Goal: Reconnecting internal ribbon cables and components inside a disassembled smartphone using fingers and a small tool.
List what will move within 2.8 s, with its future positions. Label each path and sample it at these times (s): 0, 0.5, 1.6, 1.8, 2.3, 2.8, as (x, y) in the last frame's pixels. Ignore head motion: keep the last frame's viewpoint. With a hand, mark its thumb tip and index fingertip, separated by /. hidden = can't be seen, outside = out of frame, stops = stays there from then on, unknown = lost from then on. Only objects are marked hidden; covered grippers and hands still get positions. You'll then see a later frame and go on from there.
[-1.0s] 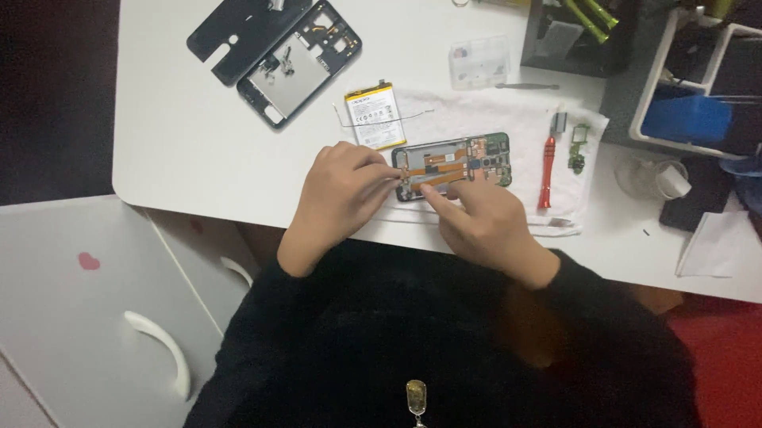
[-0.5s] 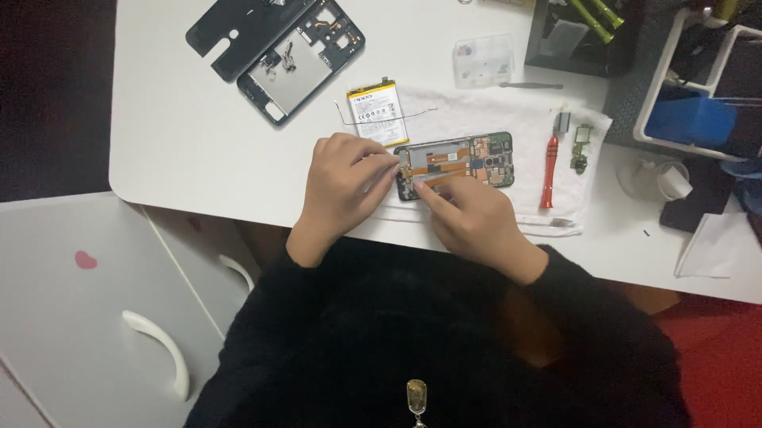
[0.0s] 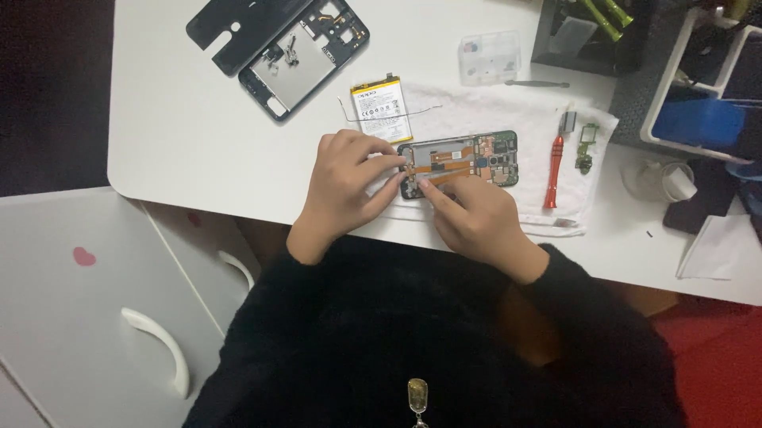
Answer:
small black speaker module: hidden (365, 161) (353, 149) stops
left hand: (400, 172)/(402, 161) (368, 160)/(372, 139) (402, 191)/(409, 173) (424, 200)/(430, 186) (442, 186)/(436, 185) (441, 188)/(435, 188)
right hand: (437, 204)/(423, 186) (422, 194)/(410, 182) (428, 196)/(423, 195) (438, 199)/(437, 197) (595, 164)/(598, 153) (583, 170)/(584, 161)

